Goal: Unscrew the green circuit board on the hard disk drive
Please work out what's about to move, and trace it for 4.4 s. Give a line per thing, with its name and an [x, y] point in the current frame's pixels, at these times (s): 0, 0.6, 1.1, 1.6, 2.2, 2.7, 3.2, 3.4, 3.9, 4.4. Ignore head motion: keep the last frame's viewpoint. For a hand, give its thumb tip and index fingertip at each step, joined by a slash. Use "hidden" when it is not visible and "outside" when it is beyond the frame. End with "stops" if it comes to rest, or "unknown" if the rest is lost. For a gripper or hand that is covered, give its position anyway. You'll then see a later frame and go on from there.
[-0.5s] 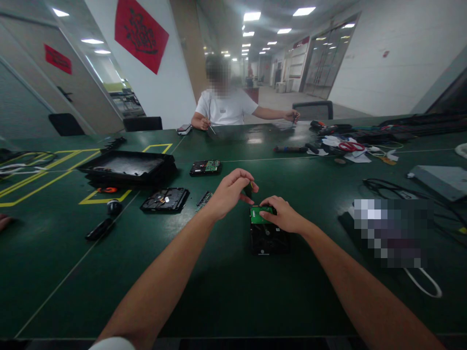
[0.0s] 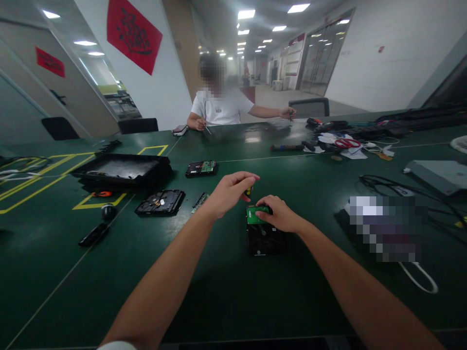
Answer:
left hand: [257, 178]/[261, 180] [250, 178]/[254, 182] [252, 178]/[255, 182] [248, 178]/[252, 182] [251, 178]/[255, 182] [247, 176]/[251, 181] [246, 175]/[250, 180] [250, 177]/[251, 181] [247, 175]/[250, 178] [246, 176]/[253, 181]

